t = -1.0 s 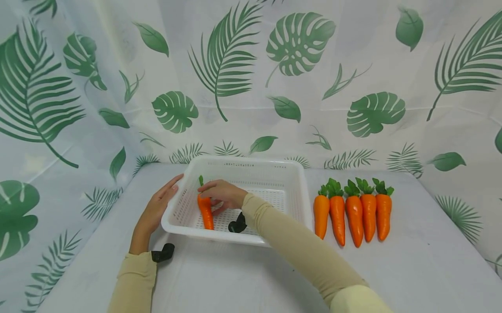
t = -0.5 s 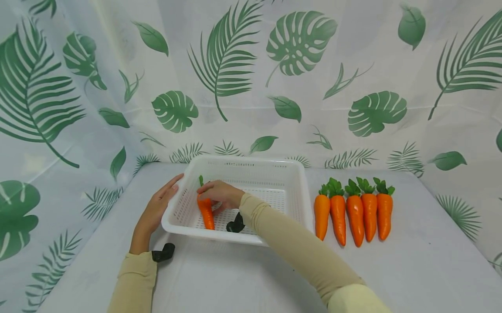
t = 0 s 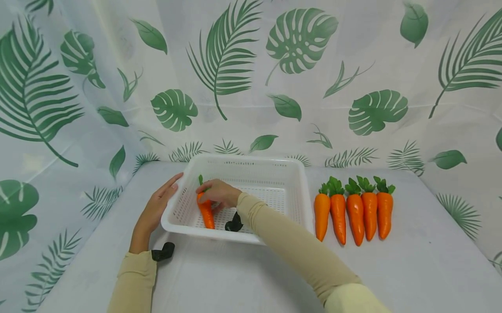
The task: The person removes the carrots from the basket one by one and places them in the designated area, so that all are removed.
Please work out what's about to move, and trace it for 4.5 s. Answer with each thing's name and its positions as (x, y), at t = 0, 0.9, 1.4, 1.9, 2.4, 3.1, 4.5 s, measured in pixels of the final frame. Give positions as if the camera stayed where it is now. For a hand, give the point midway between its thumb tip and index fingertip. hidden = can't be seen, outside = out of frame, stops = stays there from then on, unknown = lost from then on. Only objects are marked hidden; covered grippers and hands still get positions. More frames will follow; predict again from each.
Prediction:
orange toy carrot with green leaves: (206, 208) (208, 208) (210, 206) (214, 204) (225, 200) (240, 193) (270, 184)
right hand: (206, 198) (209, 199) (211, 195) (216, 190) (227, 186) (243, 180) (274, 168)

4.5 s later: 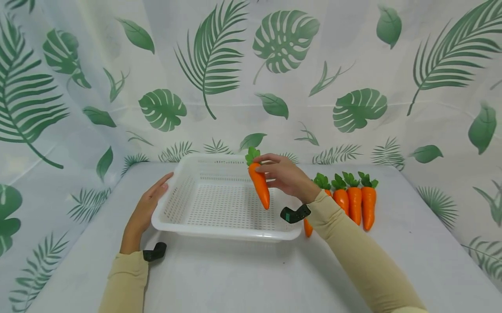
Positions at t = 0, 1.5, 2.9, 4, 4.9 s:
orange toy carrot with green leaves: (259, 181) (328, 190) hidden (384, 210) (382, 212)
right hand: (263, 165) (332, 171) unknown

